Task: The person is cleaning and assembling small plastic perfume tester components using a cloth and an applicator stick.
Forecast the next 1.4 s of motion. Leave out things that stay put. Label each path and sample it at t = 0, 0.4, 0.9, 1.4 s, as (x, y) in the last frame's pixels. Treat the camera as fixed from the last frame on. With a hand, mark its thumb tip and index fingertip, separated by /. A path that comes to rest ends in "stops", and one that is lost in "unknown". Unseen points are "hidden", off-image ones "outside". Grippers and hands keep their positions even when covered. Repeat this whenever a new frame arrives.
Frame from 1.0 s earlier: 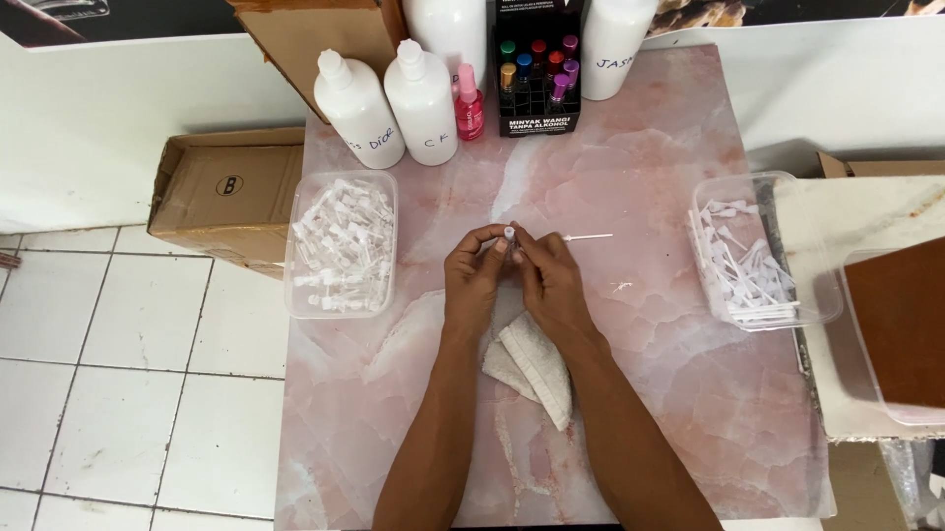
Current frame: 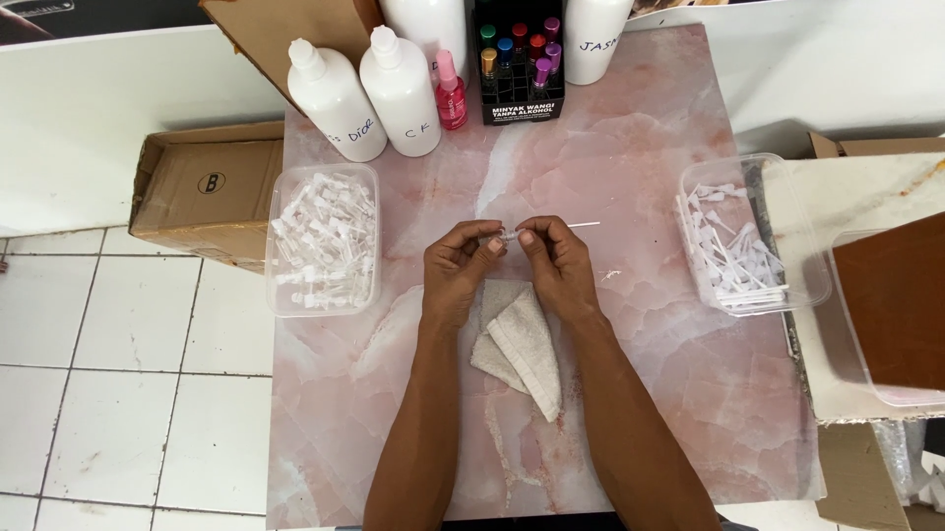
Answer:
right hand: (525, 231)/(515, 229) (519, 233)/(516, 227) (572, 218)/(559, 201) (518, 236)/(518, 218)

